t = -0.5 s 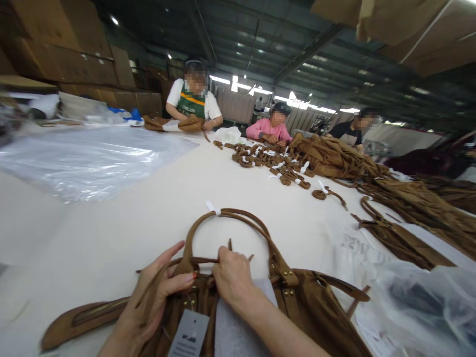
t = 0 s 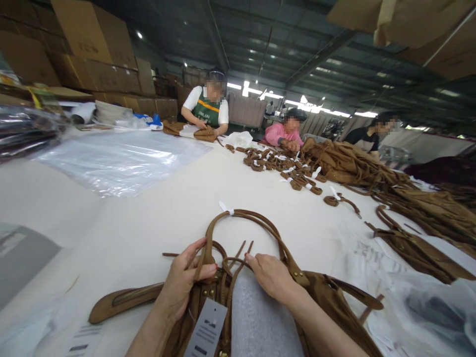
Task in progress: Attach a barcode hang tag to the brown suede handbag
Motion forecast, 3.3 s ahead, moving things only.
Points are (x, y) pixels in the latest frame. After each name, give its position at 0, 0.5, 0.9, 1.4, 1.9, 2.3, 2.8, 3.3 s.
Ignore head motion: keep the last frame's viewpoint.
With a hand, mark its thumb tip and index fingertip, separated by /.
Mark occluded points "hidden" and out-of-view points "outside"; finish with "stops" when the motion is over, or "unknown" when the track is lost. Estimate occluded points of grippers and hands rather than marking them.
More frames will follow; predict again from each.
brown suede handbag: (257, 325) (255, 329) (255, 329) (259, 336) outside outside outside outside
left hand: (218, 264)/(209, 240) (217, 261)/(203, 239) (218, 262)/(206, 239) (220, 258)/(207, 239) (218, 253)/(202, 236) outside/(241, 341) outside unknown
right hand: (252, 260)/(248, 262) (249, 266)/(254, 274) (236, 271)/(239, 270) (297, 315)/(281, 287) outside/(288, 325) outside outside unknown

